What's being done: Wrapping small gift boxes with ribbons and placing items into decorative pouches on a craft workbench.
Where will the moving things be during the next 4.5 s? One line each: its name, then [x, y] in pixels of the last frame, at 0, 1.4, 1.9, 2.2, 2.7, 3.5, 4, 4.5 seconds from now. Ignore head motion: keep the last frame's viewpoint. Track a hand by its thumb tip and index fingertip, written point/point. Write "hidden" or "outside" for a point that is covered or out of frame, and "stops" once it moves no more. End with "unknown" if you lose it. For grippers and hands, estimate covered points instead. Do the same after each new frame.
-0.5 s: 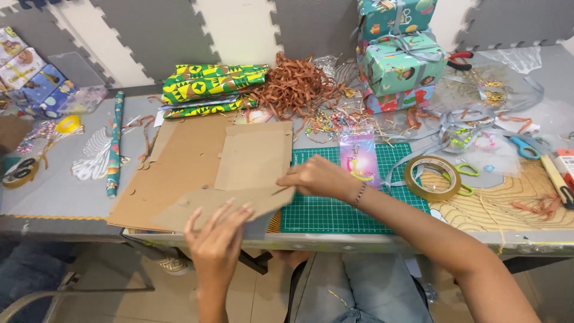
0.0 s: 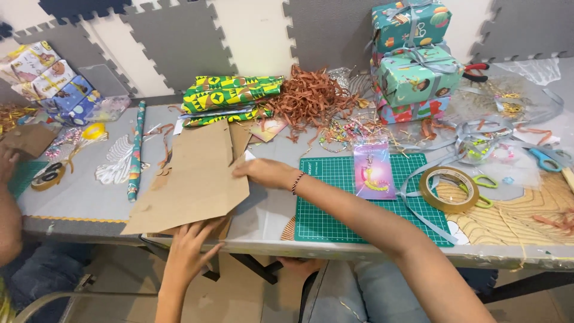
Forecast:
pale cardboard box blanks: [197, 182] [190, 170] [187, 159] [185, 159] [181, 160] [177, 161] [177, 155] [177, 174]
brown cardboard box blank: hidden [216, 211] [208, 206] [205, 208] [195, 202] [206, 198] [223, 145] [214, 151]
left hand: [223, 243]/[220, 219] [192, 220]/[201, 198] [183, 202]/[190, 177] [177, 199]/[185, 173] [173, 197]/[185, 174] [171, 198]/[188, 177] [168, 202]/[176, 179] [168, 216]/[168, 209]
right hand: [253, 173]/[233, 177] [223, 236]/[217, 223] [212, 245]/[216, 227] [214, 251]/[210, 243] [213, 208]/[218, 201] [247, 180]/[236, 181] [277, 111]/[259, 112] [271, 109]/[234, 111]

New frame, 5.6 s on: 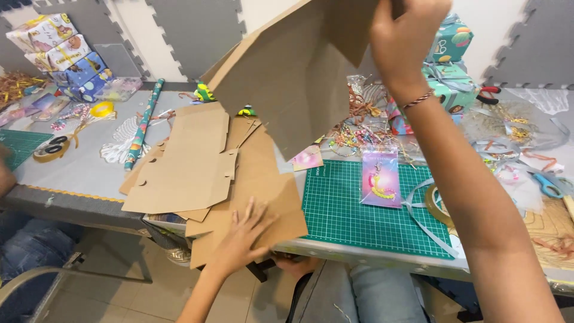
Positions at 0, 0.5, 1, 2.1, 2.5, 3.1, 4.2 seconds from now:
brown cardboard box blank: [291, 76] [314, 124] [342, 180] [330, 239] [319, 228] [311, 216] [310, 211]
brown die-cut cardboard sheet: [257, 196] [237, 192] [251, 190] stops
left hand: [274, 246]/[280, 216] [198, 243]/[213, 216] [285, 253]/[307, 240] [277, 238]/[275, 222] [363, 298]/[363, 274] [329, 261]/[326, 245] [346, 267]/[343, 239]

